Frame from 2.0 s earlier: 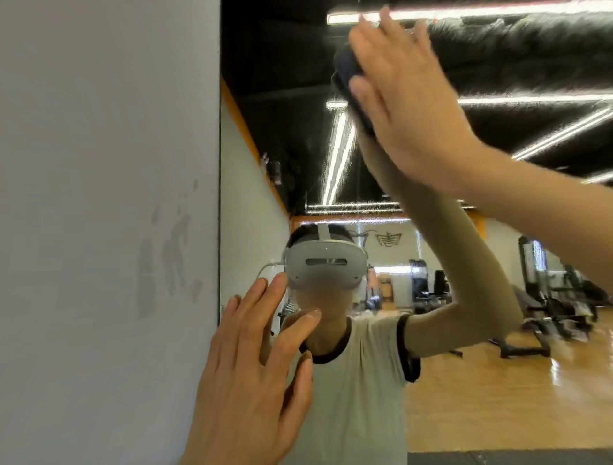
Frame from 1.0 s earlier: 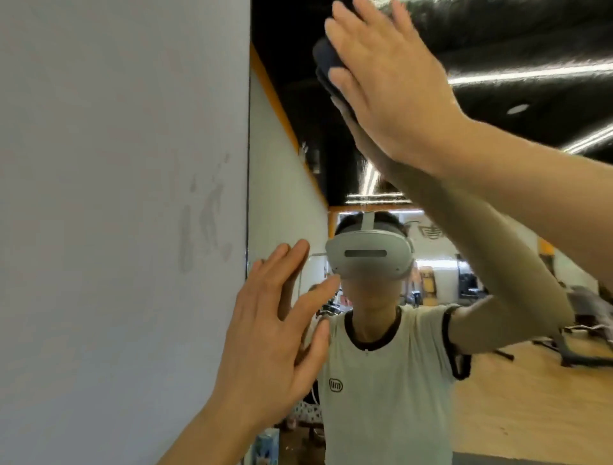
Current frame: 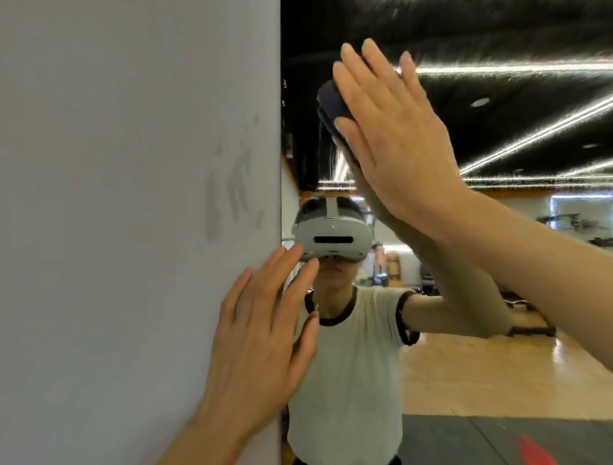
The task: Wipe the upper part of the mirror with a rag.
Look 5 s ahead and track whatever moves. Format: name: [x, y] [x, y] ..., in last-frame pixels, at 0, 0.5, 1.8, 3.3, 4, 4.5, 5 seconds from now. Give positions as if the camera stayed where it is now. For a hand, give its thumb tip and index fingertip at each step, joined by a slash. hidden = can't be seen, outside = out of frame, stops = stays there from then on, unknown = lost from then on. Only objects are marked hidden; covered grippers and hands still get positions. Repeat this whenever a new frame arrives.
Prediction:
dark blue folded rag: [334, 102] [298, 142] [332, 159] [427, 155] [455, 335] [482, 314] [582, 175]
left hand: [308, 310]/[304, 254] [296, 313]/[277, 258] [306, 309]/[298, 251] [373, 322]/[361, 264] [373, 325]/[365, 267] [405, 324]/[392, 265] [407, 327]/[393, 268]
right hand: [341, 115]/[343, 62] [309, 155]/[308, 101] [341, 169]/[342, 117] [436, 170]/[449, 115] [454, 353]/[465, 294] [485, 325]/[497, 268] [592, 188]/outside

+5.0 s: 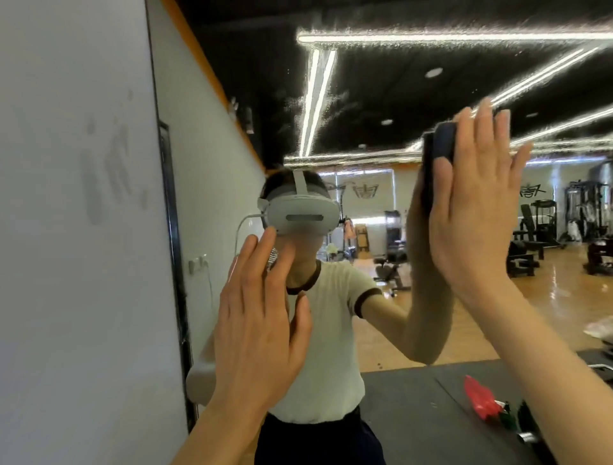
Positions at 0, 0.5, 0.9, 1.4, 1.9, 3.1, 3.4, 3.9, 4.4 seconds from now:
dark blue folded rag: [444, 143] [440, 112] [304, 162] [360, 204] [424, 229] [353, 251] [533, 223] [499, 212] [513, 181]
left hand: [300, 292]/[282, 239] [298, 290]/[281, 239] [301, 293]/[281, 238] [303, 291]/[284, 240] [301, 292]/[284, 241] [339, 275]/[331, 225] [368, 271]/[354, 221] stops
right hand: [448, 155]/[473, 109] [446, 128]/[474, 76] [321, 180]/[322, 120] [376, 221]/[382, 167] [423, 241]/[451, 192] [358, 260]/[359, 212] [536, 234]/[579, 192] [496, 226]/[531, 175] [516, 195]/[547, 142]

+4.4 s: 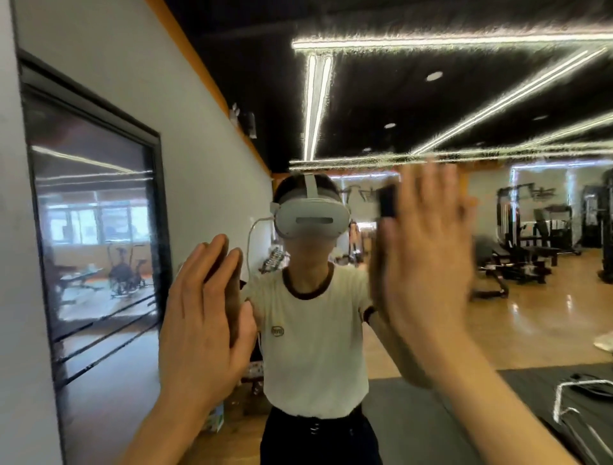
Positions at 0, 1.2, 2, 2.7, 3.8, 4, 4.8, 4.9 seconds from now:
dark blue folded rag: [390, 201] [268, 156] [478, 143] [320, 257] [492, 242] [523, 240] [472, 201] [592, 180]
left hand: [245, 294]/[230, 245] [293, 287]/[269, 237] [294, 288]/[277, 238] [293, 287]/[278, 237] [290, 287]/[268, 244] [291, 285]/[269, 241] [387, 252]/[372, 203] [389, 253]/[374, 203]
right hand: [393, 216]/[418, 162] [290, 166]/[279, 117] [478, 156]/[520, 107] [316, 264]/[327, 213] unknown

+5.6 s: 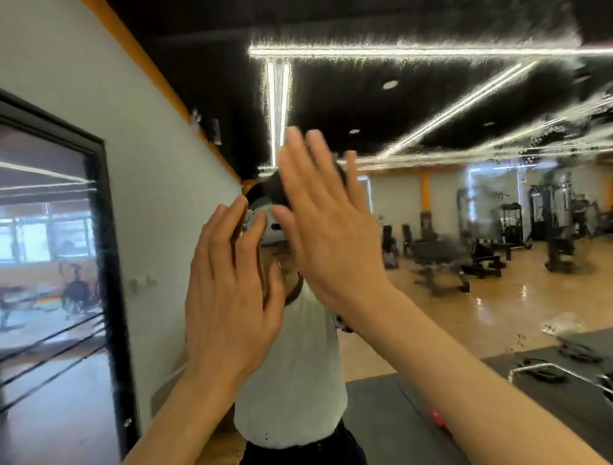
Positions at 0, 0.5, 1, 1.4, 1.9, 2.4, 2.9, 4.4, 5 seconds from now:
dark blue folded rag: [278, 188] [257, 166] [280, 159] [438, 129] [445, 135] [458, 136] [429, 177] [456, 207] [532, 156]
left hand: [272, 261]/[254, 212] [271, 261]/[251, 211] [271, 259]/[250, 211] [293, 257]/[271, 209] [355, 250]/[339, 199] [356, 252]/[340, 201] [353, 252]/[339, 202] [423, 238]/[414, 192] [428, 241]/[412, 197]
right hand: [286, 196]/[293, 141] [264, 179]/[271, 125] [292, 170]/[299, 119] [441, 142]/[467, 94] [451, 146]/[478, 101] [459, 153]/[491, 105] [433, 191]/[461, 139] [465, 219]/[466, 172] [540, 168]/[555, 118]

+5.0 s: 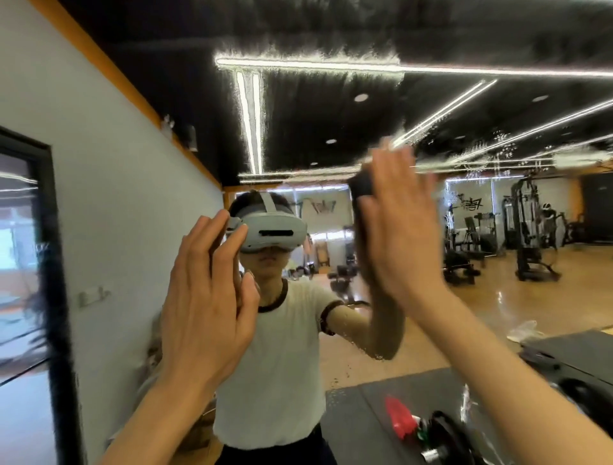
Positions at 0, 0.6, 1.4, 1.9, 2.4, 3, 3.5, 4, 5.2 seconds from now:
dark blue folded rag: [363, 184] [410, 152] [345, 219] [373, 244] [379, 263] [392, 251] [378, 224] [350, 206] [296, 353]
left hand: [246, 271]/[235, 225] [280, 277]/[262, 227] [278, 276]/[260, 227] [270, 291]/[255, 240] [260, 309]/[241, 258] [259, 309]/[240, 260] [259, 309]/[240, 258] [258, 309]/[241, 258] [191, 308]/[176, 256]
right hand: [369, 197]/[380, 148] [413, 161]/[436, 125] [352, 231]/[366, 183] [378, 258]/[398, 208] [381, 270]/[395, 222] [397, 254]/[395, 206] [383, 228]/[381, 181] [354, 212]/[359, 164] [287, 383]/[263, 336]

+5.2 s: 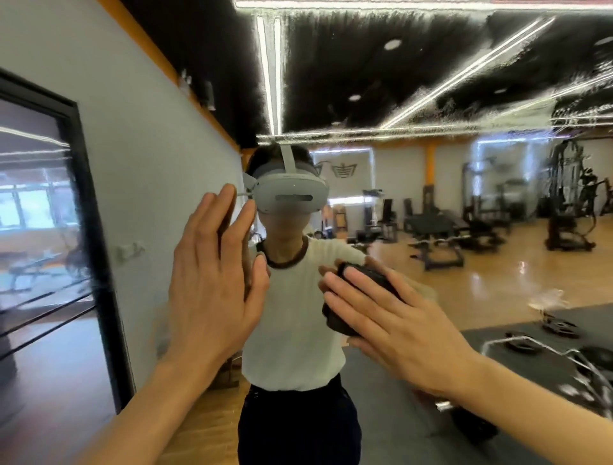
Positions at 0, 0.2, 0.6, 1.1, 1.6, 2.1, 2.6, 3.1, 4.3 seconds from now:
dark blue folded rag: [356, 297] [314, 149] [271, 208] [341, 111] [374, 111] [355, 135] [360, 179] [353, 214] [298, 270]
left hand: [256, 249]/[239, 197] [257, 249]/[241, 195] [215, 247]/[202, 193] [214, 249]/[204, 193] [216, 249]/[204, 195] [215, 249]/[202, 194] [216, 250]/[200, 194] [215, 249]/[200, 195] [119, 248]/[101, 192]
right hand: [346, 325]/[325, 279] [317, 155]/[323, 98] [271, 216]/[275, 159] [342, 127]/[369, 72] [382, 124]/[427, 75] [355, 144]/[390, 102] [363, 187]/[403, 146] [353, 225]/[397, 182] [308, 281]/[325, 228]

